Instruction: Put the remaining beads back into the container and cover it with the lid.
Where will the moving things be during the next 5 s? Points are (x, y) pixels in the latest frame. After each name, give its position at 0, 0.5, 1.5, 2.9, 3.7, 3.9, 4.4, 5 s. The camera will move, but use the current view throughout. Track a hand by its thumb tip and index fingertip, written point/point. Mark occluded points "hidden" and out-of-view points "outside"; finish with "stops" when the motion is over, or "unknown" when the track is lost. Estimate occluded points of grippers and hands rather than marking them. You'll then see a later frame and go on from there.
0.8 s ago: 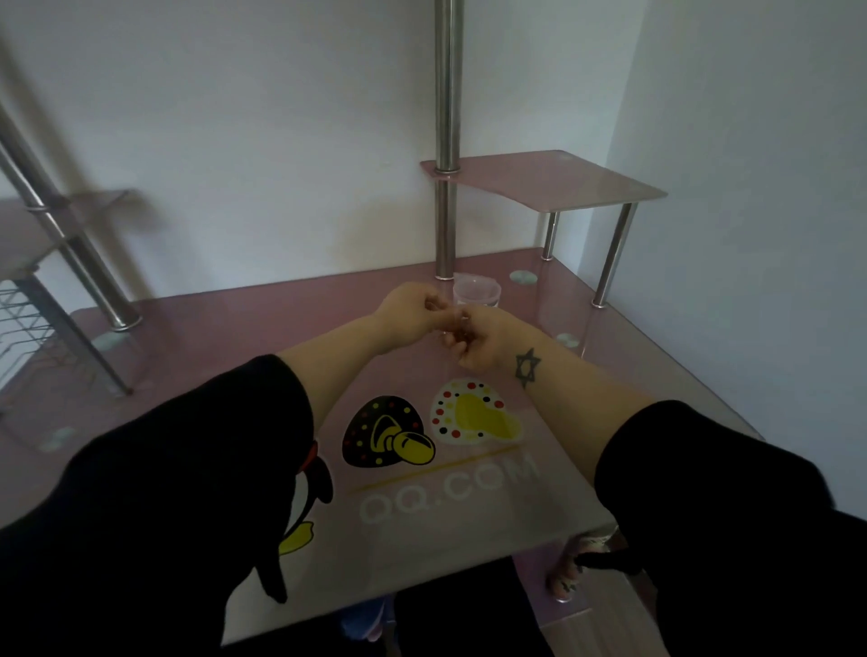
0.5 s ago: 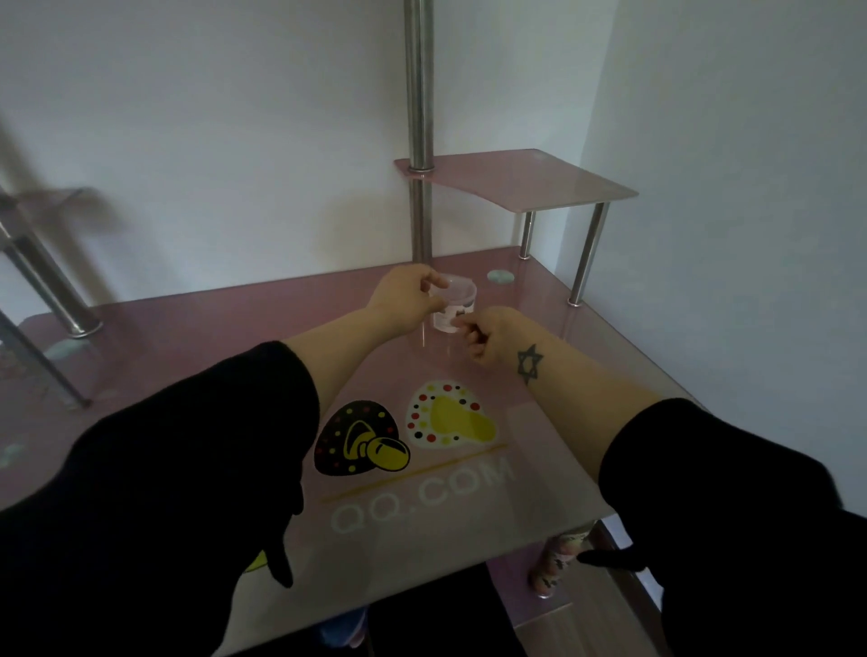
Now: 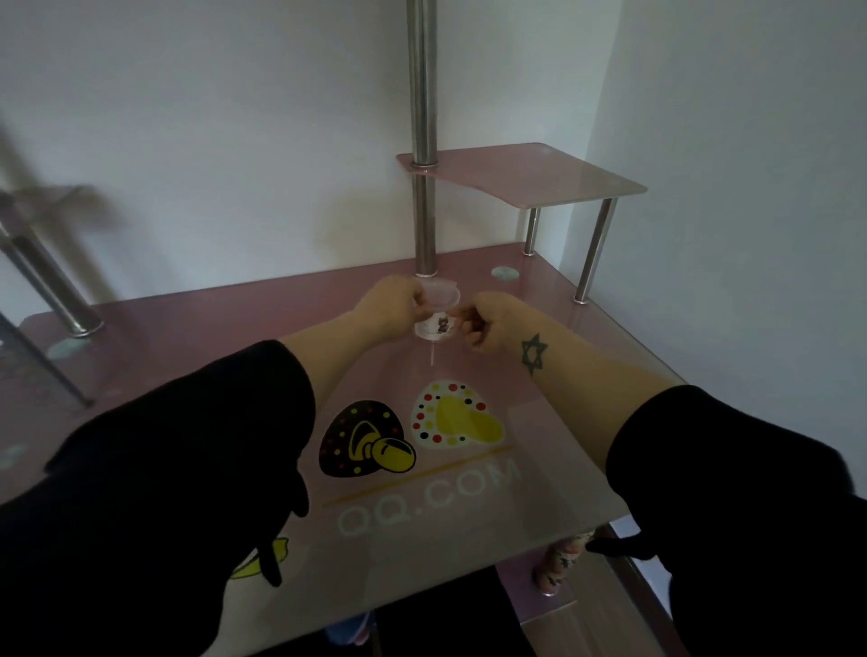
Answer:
clear plastic container with white label: (436, 312) (398, 341) (400, 336) (400, 336) (423, 325) (425, 325) (430, 327) (463, 305)
clear plastic lid: hidden hidden (403, 304) (403, 296) (423, 287) (424, 285) (427, 288) (463, 271)
left hand: (429, 309)/(419, 311) (390, 338)/(383, 337) (384, 300)/(373, 309) (398, 308)/(396, 290) (413, 291)/(408, 285) (415, 284)/(412, 284) (421, 285)/(413, 299) (467, 276)/(455, 283)
right hand: (464, 318)/(452, 318) (406, 294)/(400, 297) (429, 296)/(425, 298) (406, 306)/(411, 283) (414, 298)/(421, 273) (411, 295)/(421, 271) (414, 310)/(423, 272) (454, 283)/(461, 258)

